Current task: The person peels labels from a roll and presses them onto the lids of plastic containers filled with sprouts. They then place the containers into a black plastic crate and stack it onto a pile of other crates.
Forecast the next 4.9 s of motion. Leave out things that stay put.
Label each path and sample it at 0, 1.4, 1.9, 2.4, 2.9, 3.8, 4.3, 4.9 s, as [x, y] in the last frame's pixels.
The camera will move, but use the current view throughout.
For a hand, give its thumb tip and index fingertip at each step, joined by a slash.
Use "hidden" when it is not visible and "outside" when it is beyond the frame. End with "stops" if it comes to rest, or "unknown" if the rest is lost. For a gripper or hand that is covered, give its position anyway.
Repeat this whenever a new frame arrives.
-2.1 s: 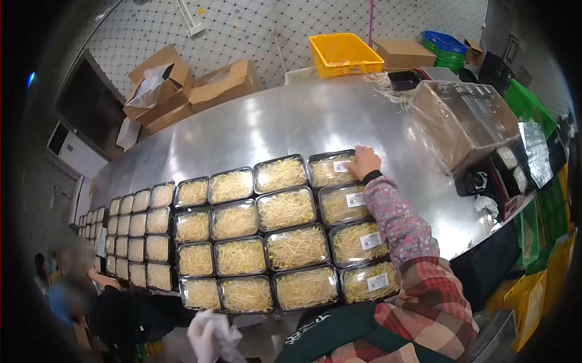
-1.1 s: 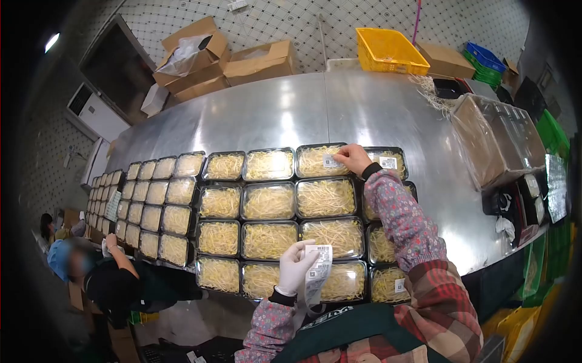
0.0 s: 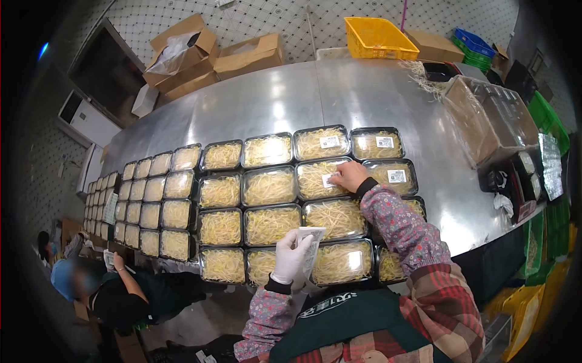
strip of white printed labels: [309, 250] [277, 293] [290, 312] [260, 325] outside [345, 343] [400, 324] [421, 328]
left hand: [310, 238]/[310, 233] [275, 292]/[276, 284] [274, 311]/[274, 307] [249, 333]/[246, 330] outside [331, 335]/[326, 336] [351, 315]/[343, 318] [415, 329]/[412, 331]
right hand: [331, 178]/[343, 177] [287, 281]/[283, 268] [348, 257]/[348, 254] [355, 266]/[359, 261] [296, 355]/[283, 336] [361, 349]/[347, 339] [440, 326]/[434, 327] [439, 303]/[436, 308]

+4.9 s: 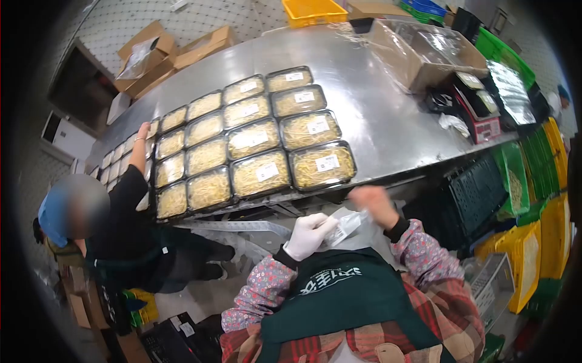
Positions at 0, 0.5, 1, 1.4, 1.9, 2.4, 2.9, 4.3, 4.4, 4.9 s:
strip of white printed labels: [346, 225] [260, 213] [211, 225] [193, 226] [183, 220] [195, 189] [188, 180] [190, 161] [189, 163] [179, 159]
left hand: [333, 223]/[333, 228] [252, 217]/[257, 213] [205, 221]/[204, 218] [200, 228]/[199, 217] [180, 214]/[182, 209] [188, 189]/[191, 184] [181, 172]/[184, 170] [188, 145]/[191, 146] [186, 147]/[189, 147] [177, 145]/[177, 148]
right hand: [358, 191]/[360, 202] [296, 213]/[294, 185] [213, 225]/[216, 224] [193, 211]/[196, 208] [206, 187]/[206, 178] [194, 161]/[196, 163] [203, 146]/[206, 135] [203, 98]/[207, 98] [205, 98]/[209, 97] [175, 135]/[179, 136]

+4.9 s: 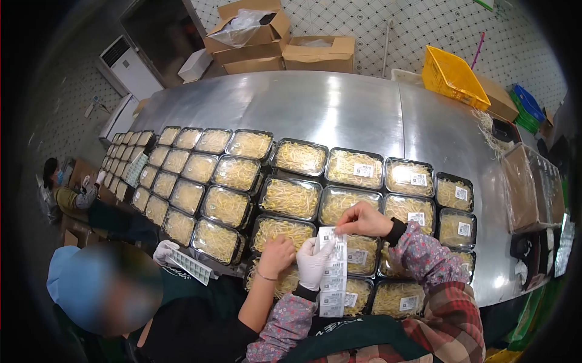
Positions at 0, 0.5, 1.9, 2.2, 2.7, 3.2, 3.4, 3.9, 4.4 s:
strip of white printed labels: [333, 270] [321, 279] [290, 312] [303, 307] [231, 294] [227, 303] [224, 302] [229, 295] [208, 287]
left hand: [330, 242]/[328, 243] [316, 264]/[317, 260] [279, 295]/[265, 284] [298, 298]/[295, 290] [226, 288]/[226, 281] [233, 303]/[234, 281] [224, 297]/[228, 288] [228, 287]/[233, 283] [206, 284]/[210, 269]
right hand: [338, 232]/[339, 230] [306, 156]/[312, 148] [292, 293]/[292, 290] [299, 253]/[300, 250] [286, 243]/[295, 229] [235, 289]/[237, 285] [275, 286]/[278, 285] [247, 291]/[256, 274] [216, 250]/[219, 249]

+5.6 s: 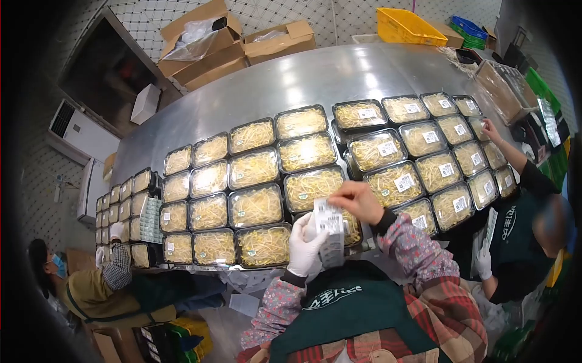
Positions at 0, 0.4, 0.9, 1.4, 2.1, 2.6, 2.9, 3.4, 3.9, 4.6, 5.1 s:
strip of white printed labels: [330, 232] [306, 228] [327, 220] [308, 207] [309, 208] [291, 211] [286, 218] [259, 230] [265, 231] [252, 242] [245, 263]
left hand: [328, 232]/[311, 213] [289, 210]/[290, 206] [315, 194]/[303, 181] [284, 187]/[283, 184] [296, 182]/[290, 174] [272, 183]/[271, 182] [273, 195]/[268, 191] [237, 214]/[238, 210] [258, 210]/[236, 201] [242, 230]/[246, 234] [244, 265]/[243, 257]
right hand: [333, 202]/[334, 198] [327, 188]/[327, 178] [315, 182]/[316, 181] [319, 147]/[322, 129] [312, 109]/[313, 111] [285, 139]/[286, 141] [262, 138]/[264, 139] [244, 142]/[251, 134] [258, 199]/[259, 199] [252, 218]/[256, 217] [258, 206]/[262, 203]

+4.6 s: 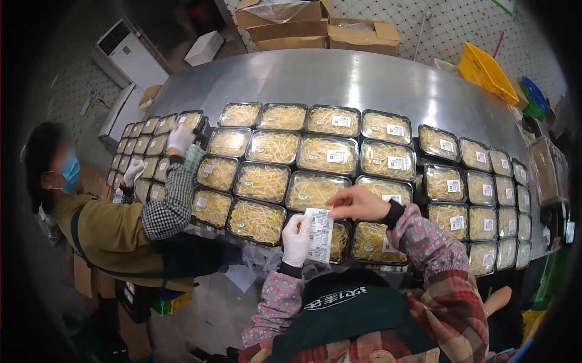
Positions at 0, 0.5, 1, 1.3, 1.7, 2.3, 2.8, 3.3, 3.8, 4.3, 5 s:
strip of white printed labels: [318, 235] [299, 253] [314, 270] [329, 276] [263, 268] [238, 281] [229, 276] [226, 258] [238, 249] [217, 247] [235, 232]
left hand: [309, 218]/[310, 222] [299, 255]/[298, 246] [314, 264]/[308, 248] [325, 279]/[323, 266] [259, 271]/[260, 260] [237, 267]/[240, 253] [228, 276]/[231, 268] [225, 254]/[227, 249] [242, 247]/[238, 233] [217, 240]/[222, 235] [235, 219]/[236, 219]
right hand: [333, 212]/[333, 210] [328, 197]/[332, 195] [326, 265]/[326, 263] [338, 249]/[341, 248] [329, 242]/[337, 227] [239, 268]/[243, 265] [263, 225]/[267, 224] [264, 222]/[273, 209] [244, 245]/[246, 242] [266, 183]/[271, 182] [240, 210]/[245, 204]

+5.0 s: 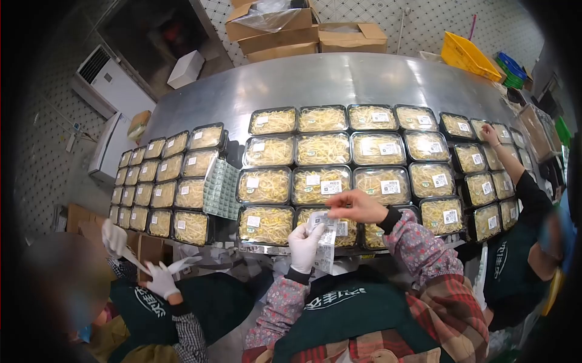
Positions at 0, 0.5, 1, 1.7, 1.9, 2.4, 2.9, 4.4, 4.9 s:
strip of white printed labels: [325, 240] [299, 242] [303, 227] [308, 204] [315, 191] [275, 211] [219, 211] [192, 211] [162, 230]
left hand: [320, 227]/[320, 226] [297, 232]/[299, 224] [75, 324]/[61, 310] [306, 181]/[299, 175] [315, 178]/[311, 174] [267, 190]/[265, 184] [218, 203]/[215, 193] [188, 207]/[188, 199] [165, 218]/[160, 196]
right hand: [332, 214]/[329, 207] [333, 146]/[340, 146] [342, 134]/[349, 133] [312, 181]/[311, 180] [320, 154]/[319, 154] [335, 116]/[336, 104] [225, 195]/[226, 193] [211, 148]/[213, 148] [161, 216]/[163, 212]

